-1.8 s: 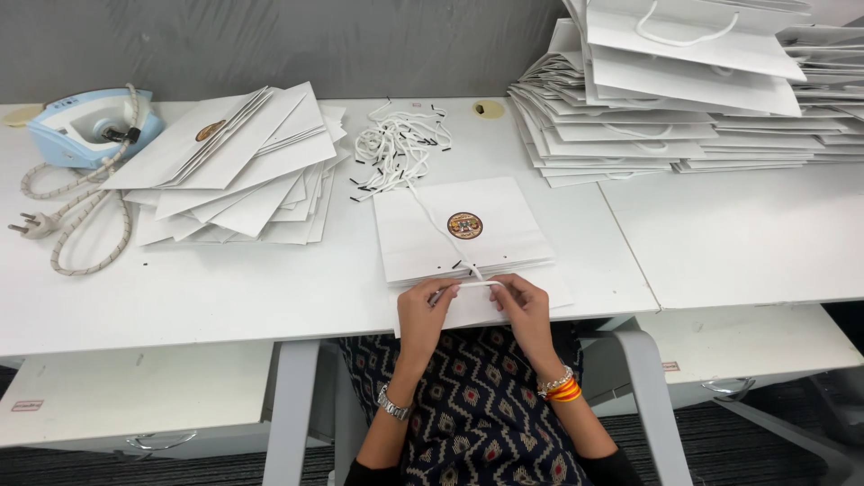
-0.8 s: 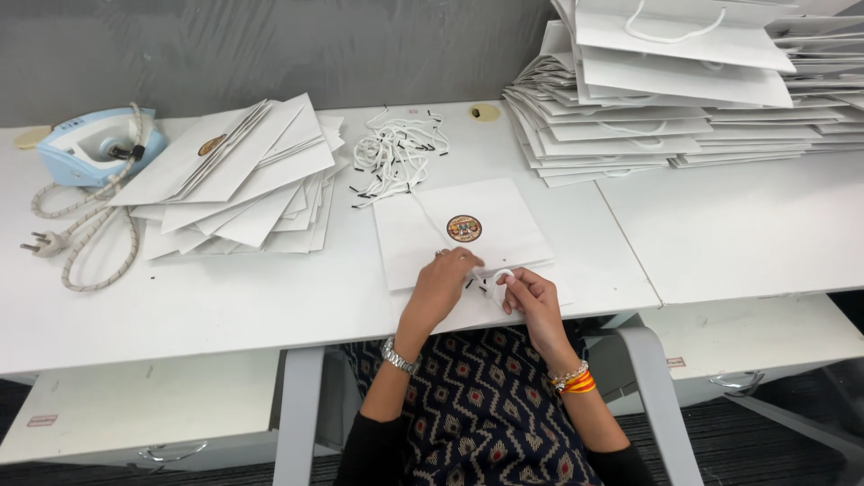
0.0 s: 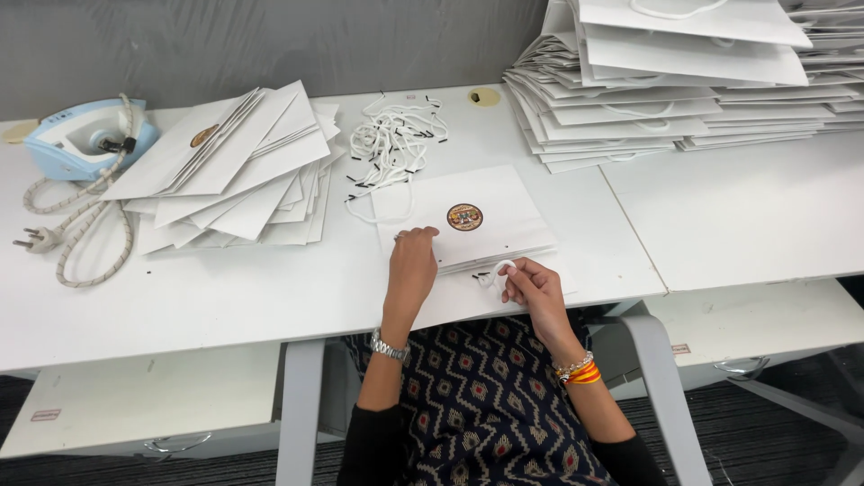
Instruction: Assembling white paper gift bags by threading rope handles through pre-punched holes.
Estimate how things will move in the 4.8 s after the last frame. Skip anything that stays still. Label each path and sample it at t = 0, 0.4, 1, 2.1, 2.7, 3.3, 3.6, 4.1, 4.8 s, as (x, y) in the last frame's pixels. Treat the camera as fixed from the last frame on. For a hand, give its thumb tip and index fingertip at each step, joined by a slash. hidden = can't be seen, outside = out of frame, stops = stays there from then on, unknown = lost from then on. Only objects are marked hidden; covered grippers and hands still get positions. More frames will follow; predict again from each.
white paper gift bag with round logo: (467, 239) (467, 239) (467, 239) (475, 260) (480, 261) stops
white rope handle with black tips: (501, 270) (500, 269) (498, 277) (478, 247) (472, 254) (462, 232) (480, 232) (466, 222) (460, 234)
white rope handle with black tips: (389, 219) (360, 195) (352, 202) stops
left hand: (426, 244)/(432, 226) (406, 219)/(399, 185) (447, 276)/(450, 238) (429, 270)/(435, 271) (431, 254)/(411, 234) (431, 236)/(427, 233) (426, 236)/(431, 232) (429, 239)/(432, 234) (435, 240)/(432, 229)
right hand: (510, 268)/(499, 277) (510, 270)/(500, 279) (509, 270)/(501, 279) (477, 272)/(467, 254) (463, 262)/(457, 254) (461, 218)/(453, 223) (461, 225)/(475, 222) (457, 219)/(456, 215) (445, 220)/(441, 219)

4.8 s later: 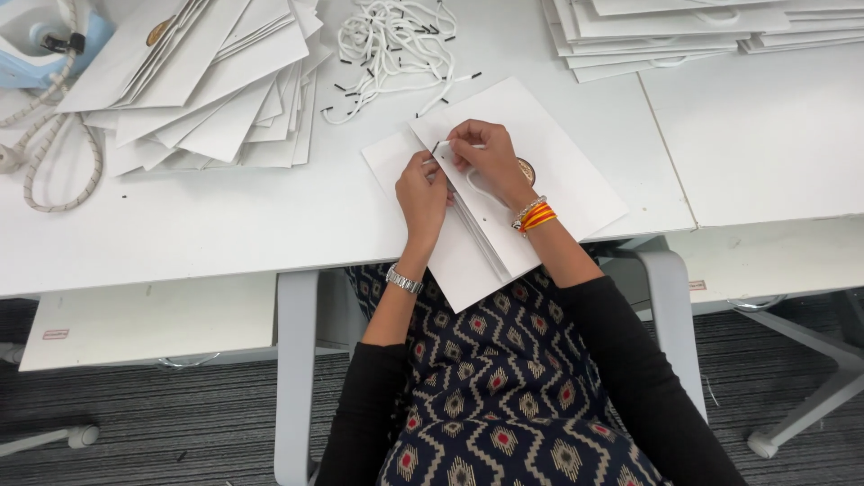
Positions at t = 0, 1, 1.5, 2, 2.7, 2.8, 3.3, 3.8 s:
white rope handle with black tips: (468, 162) (468, 165) (467, 163) (470, 165) (506, 141) (536, 111) (601, 128) (497, 174)
left hand: (439, 168)/(436, 154) (434, 167)/(434, 158) (434, 163)/(437, 156) (440, 168)/(441, 176) (459, 191)/(448, 181) (463, 197)/(450, 181) (466, 201)/(466, 192) (487, 212)/(467, 182)
right hand: (452, 144)/(448, 143) (445, 147)/(447, 149) (443, 147)/(444, 151) (446, 148)/(446, 151) (506, 110)/(501, 111) (543, 101)/(538, 101) (747, 100)/(733, 111) (497, 204)/(494, 193)

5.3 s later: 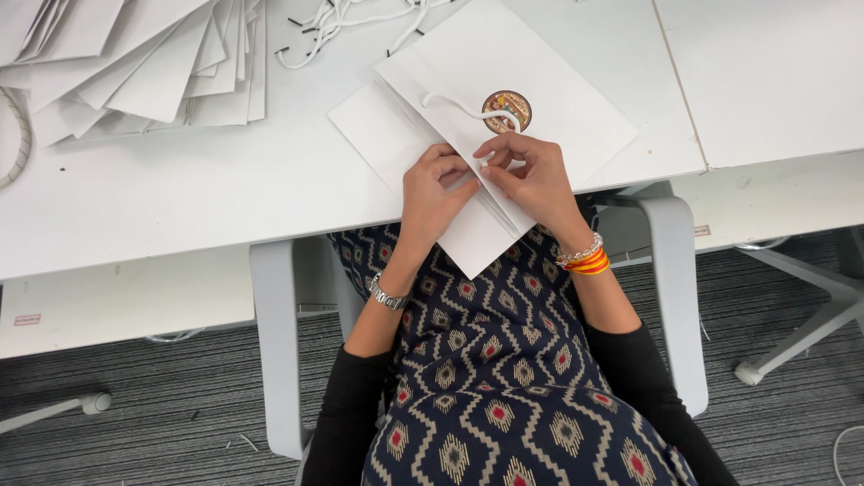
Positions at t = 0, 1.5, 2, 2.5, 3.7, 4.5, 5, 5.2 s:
white rope handle with black tips: (491, 116) (495, 113) (503, 111) (505, 111) (502, 112) (497, 111) (446, 94) (446, 94)
left hand: (478, 179)/(475, 163) (484, 176)/(479, 163) (479, 187)/(469, 189) (472, 175)/(469, 168) (464, 181)/(464, 175) (466, 155)/(456, 135) (463, 157)/(443, 125) (464, 160)/(442, 128)
right hand: (484, 168)/(480, 155) (486, 163)/(487, 162) (491, 162)/(490, 162) (486, 164)/(483, 162) (488, 162)/(488, 162) (500, 145)/(493, 151) (460, 62)/(455, 49) (413, 18)/(408, 11)

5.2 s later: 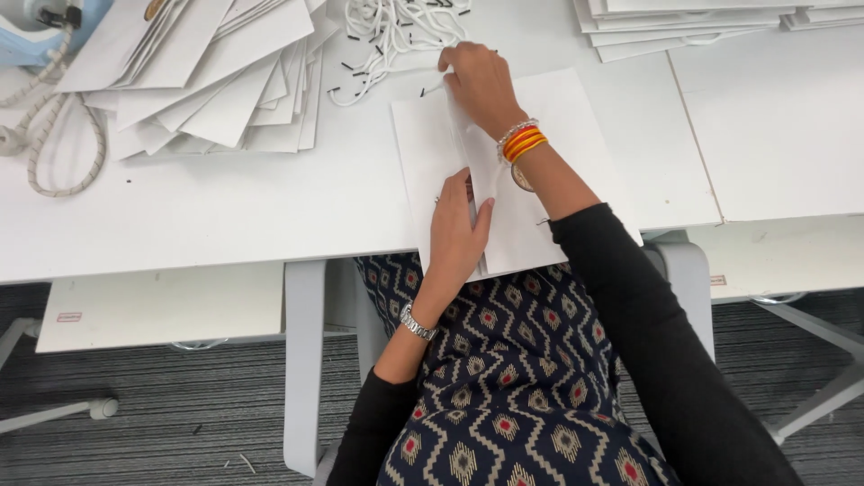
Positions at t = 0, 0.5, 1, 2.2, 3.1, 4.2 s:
white paper gift bag with round logo: (508, 175) (502, 177) (509, 168) (512, 208) (507, 227) (502, 231)
white rope handle with black tips: (448, 70) (444, 46) (746, 69) (564, 248) (574, 273) (582, 273)
left hand: (490, 200)/(471, 171) (486, 201)/(465, 170) (493, 196)/(469, 164) (490, 194)/(503, 180) (501, 227)/(504, 211) (513, 241)/(518, 208)
right hand: (450, 75)/(447, 70) (450, 26)/(452, 27) (761, 49)/(778, 40) (621, 178)/(621, 170) (594, 190)/(589, 183) (586, 215)/(579, 216)

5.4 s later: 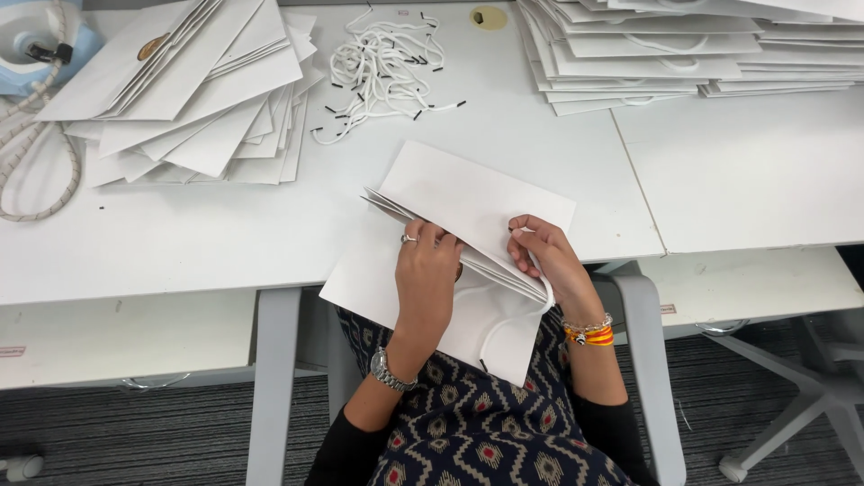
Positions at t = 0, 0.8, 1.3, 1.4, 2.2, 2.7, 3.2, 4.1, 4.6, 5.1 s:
white paper gift bag with round logo: (452, 261) (458, 235) (475, 235) stops
white rope handle with black tips: (544, 306) (500, 323) (470, 206) (477, 216) (461, 230) (470, 228) (478, 216) (522, 207) (520, 206) (496, 204)
left hand: (457, 247)/(450, 241) (441, 215)/(421, 207) (441, 205)/(428, 179) (440, 204)/(428, 179) (427, 196)/(432, 186) (424, 198)/(428, 202) (447, 227)/(441, 201) (456, 230)/(450, 216) (459, 250)/(443, 209) (461, 251)/(456, 235)
right hand: (515, 231)/(507, 233) (468, 247)/(467, 247) (494, 119)/(485, 107) (465, 113)/(454, 101) (441, 182)/(437, 178) (440, 183)/(436, 179) (453, 166)/(448, 164) (605, 195)/(602, 202) (590, 234)/(600, 228) (516, 234)/(518, 227)

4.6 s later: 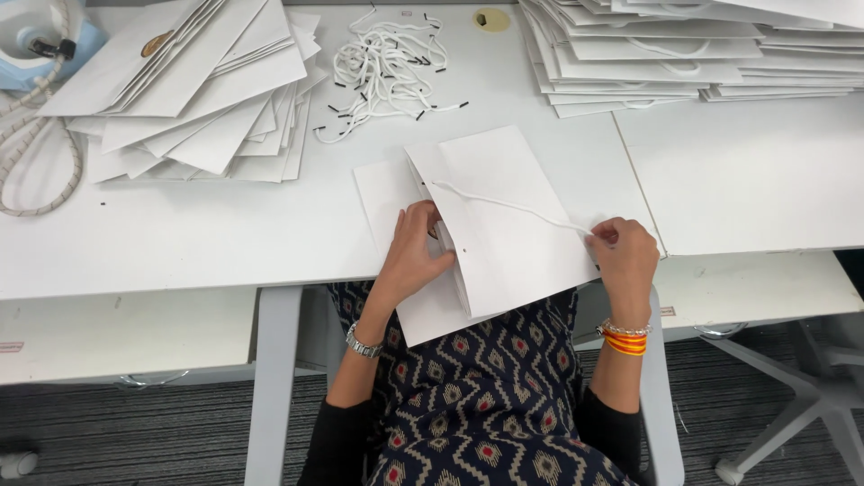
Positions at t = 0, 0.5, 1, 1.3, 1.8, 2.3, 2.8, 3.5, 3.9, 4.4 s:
white rope handle with black tips: (517, 208) (494, 206) (485, 201) (486, 202) stops
left hand: (456, 251)/(440, 210) (457, 252)/(453, 236) (456, 248)/(457, 245) (460, 254)/(455, 250) (461, 255)/(457, 249) (462, 248)/(467, 241) (462, 234)/(458, 241) (473, 244)/(470, 245) (471, 240)/(469, 248) (476, 253)/(470, 251)
right hand: (585, 237)/(595, 232) (513, 236)/(515, 229) (476, 241)/(478, 235) (477, 241)/(479, 237) (475, 244)/(475, 238) (473, 241)/(470, 240) (488, 230)/(482, 233) stops

